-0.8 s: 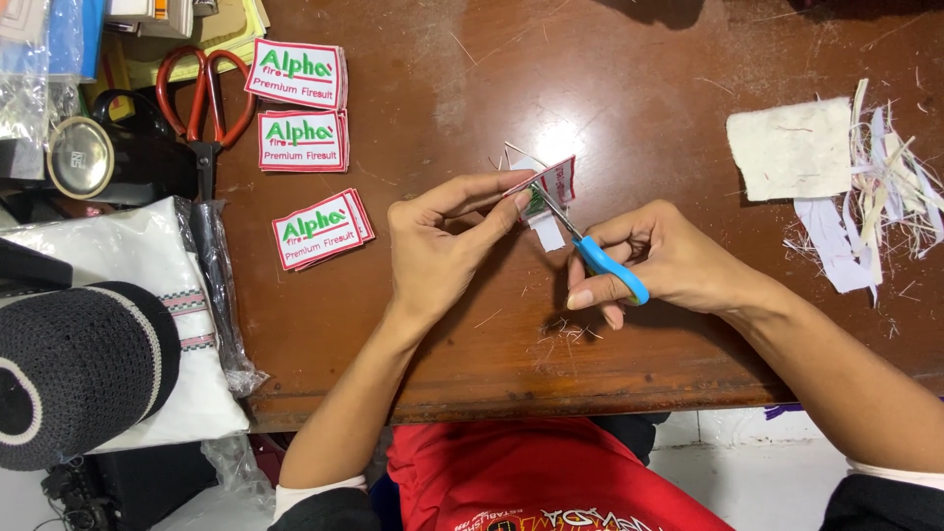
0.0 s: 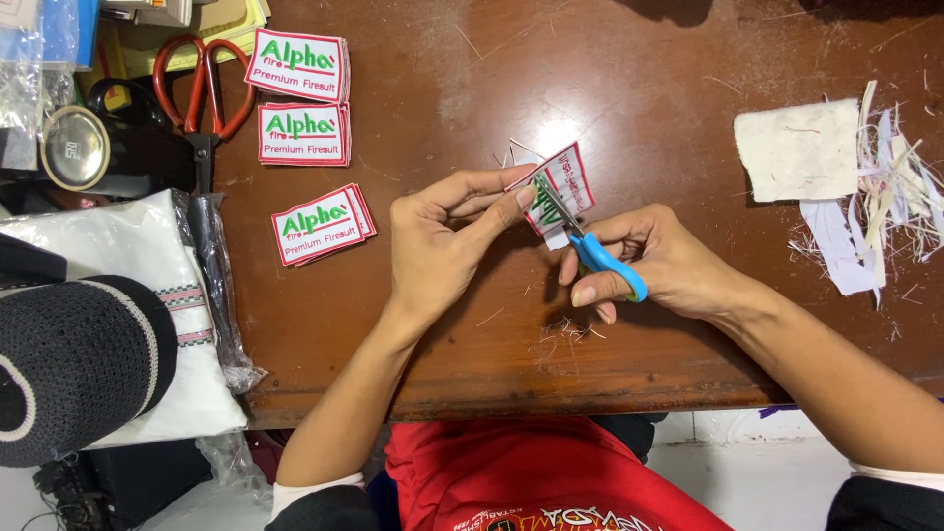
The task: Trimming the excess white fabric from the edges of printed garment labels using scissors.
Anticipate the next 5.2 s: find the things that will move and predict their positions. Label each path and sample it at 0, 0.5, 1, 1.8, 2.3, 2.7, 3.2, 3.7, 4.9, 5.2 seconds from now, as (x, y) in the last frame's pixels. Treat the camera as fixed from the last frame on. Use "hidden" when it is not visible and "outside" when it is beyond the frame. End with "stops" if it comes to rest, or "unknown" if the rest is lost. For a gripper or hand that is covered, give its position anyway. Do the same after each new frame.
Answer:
red-bordered Alpha garment label: (553, 190) (557, 196) (551, 178) (553, 178) (550, 182) (545, 173) (566, 192) (573, 192) (550, 185) (562, 200)

